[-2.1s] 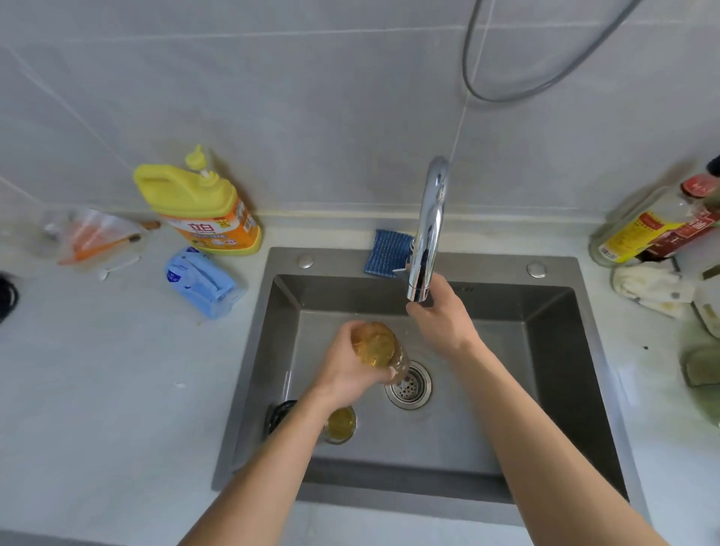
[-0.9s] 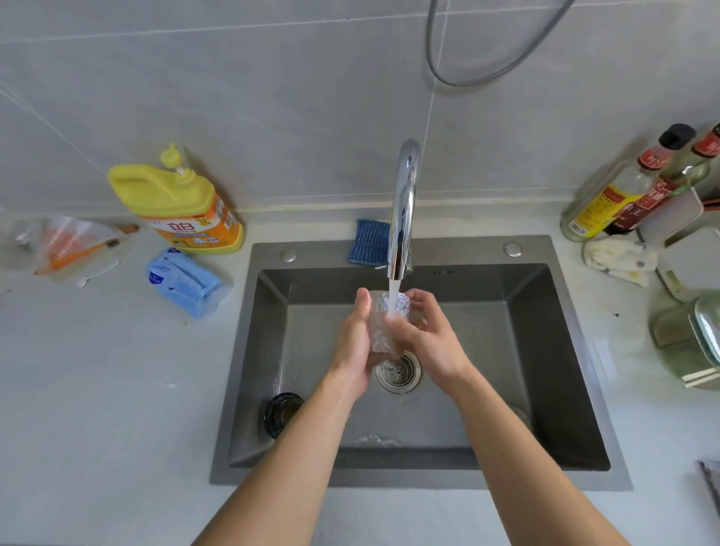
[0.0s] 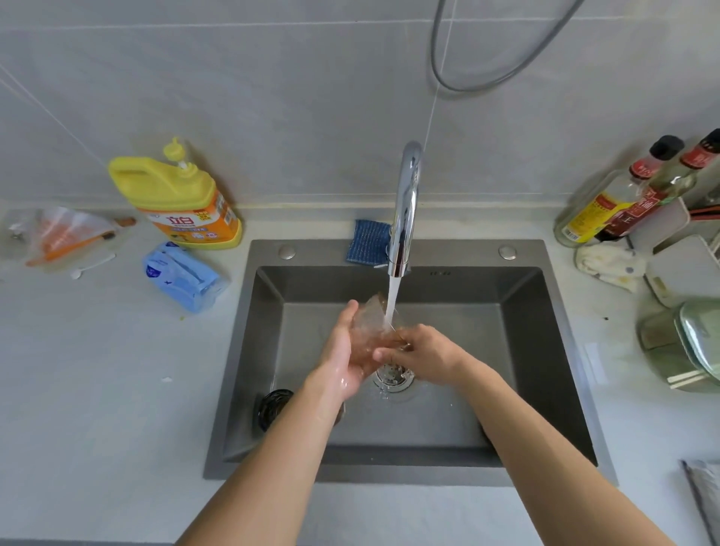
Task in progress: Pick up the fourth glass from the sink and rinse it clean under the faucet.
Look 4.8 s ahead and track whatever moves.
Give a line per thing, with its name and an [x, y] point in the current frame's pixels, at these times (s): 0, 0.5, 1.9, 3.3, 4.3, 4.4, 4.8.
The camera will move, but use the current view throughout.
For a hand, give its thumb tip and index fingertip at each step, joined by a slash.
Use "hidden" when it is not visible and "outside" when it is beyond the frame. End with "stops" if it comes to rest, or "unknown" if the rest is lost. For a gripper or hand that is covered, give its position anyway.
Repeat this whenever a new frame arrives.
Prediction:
amber drinking glass: [375, 329] [390, 325] [405, 321] [391, 323] [394, 323] [391, 326] [392, 333]
left hand: [359, 304]/[391, 328] [372, 297]/[392, 317] [382, 296]/[404, 324] [374, 290]/[398, 320] [376, 302]/[403, 325] [373, 301]/[403, 325] [392, 326]/[408, 340]
right hand: [373, 354]/[371, 354] [375, 356]/[382, 356] [387, 339]/[375, 339] [388, 353]/[391, 362] [383, 330]/[383, 349] [382, 351]/[387, 356] [379, 344]/[390, 315]

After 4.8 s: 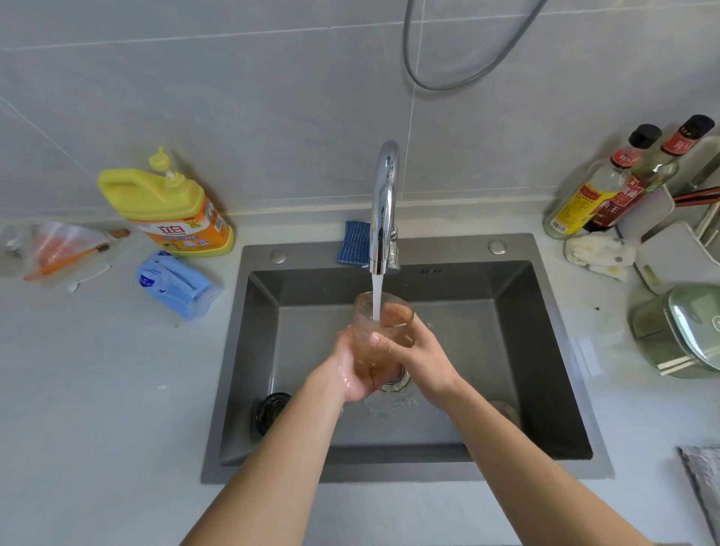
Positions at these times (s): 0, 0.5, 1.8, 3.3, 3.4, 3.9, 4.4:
amber drinking glass: [381, 331] [379, 324] [379, 326] [374, 318] [369, 318] [383, 330] [385, 338]
left hand: [381, 324]/[398, 337] [359, 293]/[394, 314] [362, 309]/[396, 328] [360, 293]/[386, 310] [352, 299]/[386, 314] [365, 339]/[382, 339] [364, 291]/[396, 325]
right hand: [367, 342]/[379, 313] [392, 315]/[388, 330] [368, 356]/[376, 350] [377, 305]/[380, 304] [356, 320]/[370, 299] [391, 302]/[372, 312] [395, 297]/[392, 305]

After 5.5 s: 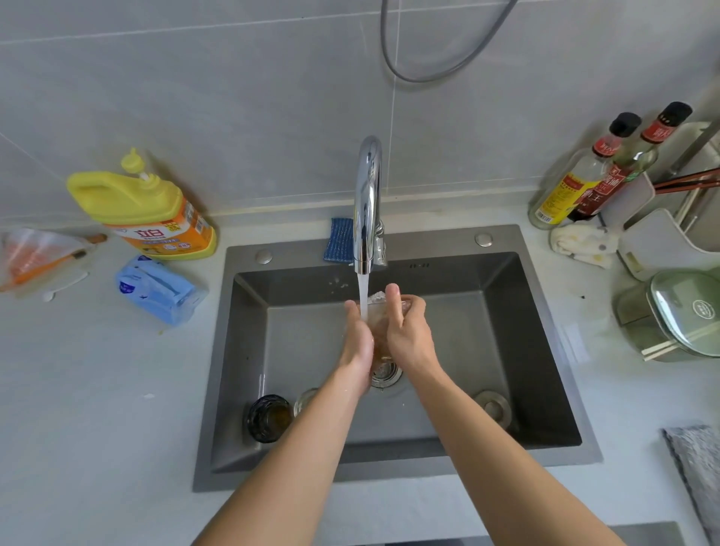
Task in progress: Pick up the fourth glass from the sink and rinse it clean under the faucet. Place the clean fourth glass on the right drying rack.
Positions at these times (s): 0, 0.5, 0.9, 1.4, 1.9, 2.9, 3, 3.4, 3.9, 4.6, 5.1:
amber drinking glass: [380, 324] [362, 321] [351, 322] [374, 326] [370, 340] [377, 360] [382, 363] [403, 347] [410, 369] outside outside
left hand: [342, 298]/[394, 311] [345, 305]/[384, 318] [331, 295]/[356, 314] [353, 289]/[381, 306] [390, 354]/[377, 326] [375, 326]/[395, 354] [381, 327]/[399, 360] [423, 347]/[413, 336] [423, 420]/[421, 341] outside outside
right hand: [391, 286]/[393, 301] [379, 278]/[375, 300] [354, 335]/[351, 325] [380, 296]/[386, 295] [379, 287]/[360, 284] [376, 323]/[372, 341] [381, 328]/[377, 346] [420, 348]/[413, 335] [415, 403]/[438, 361] outside outside

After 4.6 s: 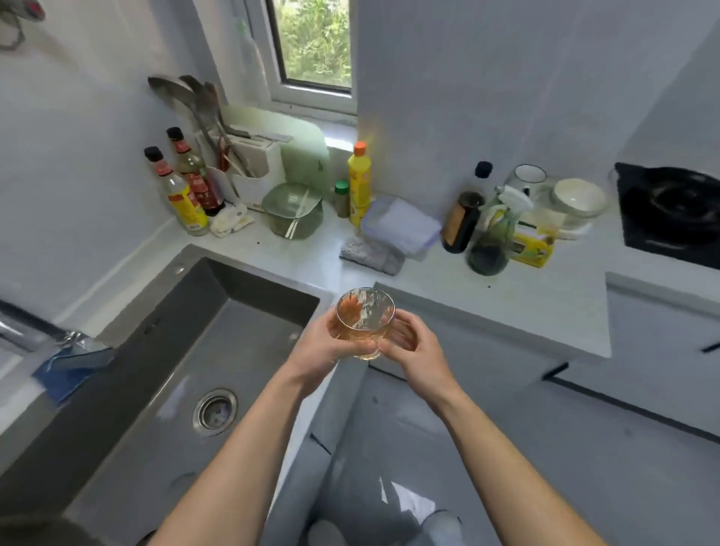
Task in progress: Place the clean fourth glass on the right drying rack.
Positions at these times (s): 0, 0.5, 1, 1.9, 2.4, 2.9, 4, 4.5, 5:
amber drinking glass: [364, 320] [603, 325] outside outside outside outside outside outside outside
left hand: [375, 354]/[367, 312] [610, 367]/[601, 317] outside outside outside outside outside outside outside
right hand: [377, 348]/[384, 316] [600, 361]/[618, 331] outside outside outside outside outside outside outside

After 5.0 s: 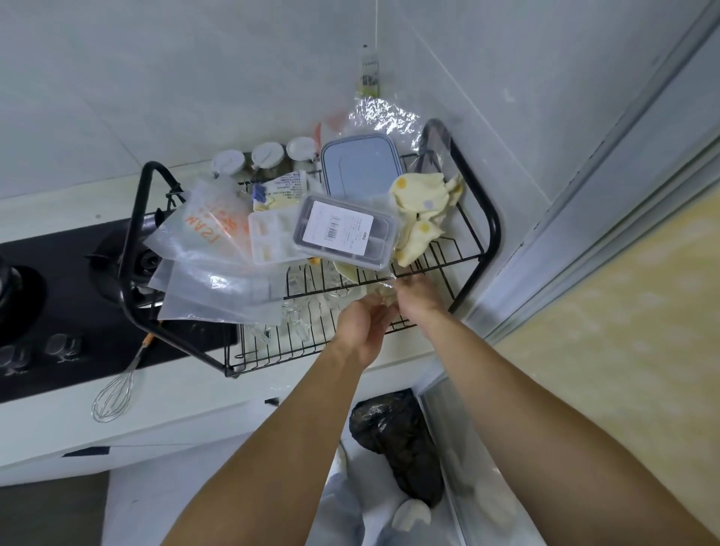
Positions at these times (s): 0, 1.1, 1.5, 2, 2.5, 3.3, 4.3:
left hand: [381, 309]/[394, 300] outside outside unknown
right hand: [392, 272]/[395, 286] [372, 451]/[369, 418] outside outside outside outside unknown

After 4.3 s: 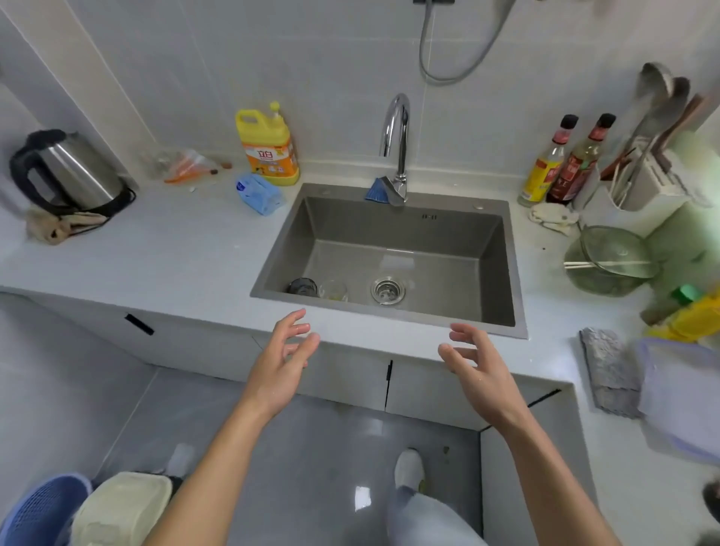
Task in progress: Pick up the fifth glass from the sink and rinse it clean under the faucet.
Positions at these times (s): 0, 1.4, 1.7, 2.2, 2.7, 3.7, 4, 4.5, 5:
dark gray drinking glass: [302, 289] [303, 289] [303, 276] [355, 232] [376, 219] [377, 201] [374, 203] [373, 210] [375, 209]
chrome faucet lever: [393, 191] [393, 191] [393, 191] [386, 183] stops
left hand: [314, 334]/[308, 310] [303, 307]/[312, 280] [307, 296]/[309, 270] [361, 238]/[352, 222] [384, 203]/[377, 217] [379, 194]/[389, 203] [371, 192]/[382, 208] [372, 194]/[382, 215] [371, 199]/[386, 211]
right hand: [445, 344]/[449, 325] [343, 278]/[352, 274] [357, 270]/[362, 266] [386, 196]/[395, 175] [386, 179]/[384, 201] [387, 186]/[386, 201] [361, 204]/[360, 215] [366, 225]/[354, 213] [371, 208]/[373, 210]

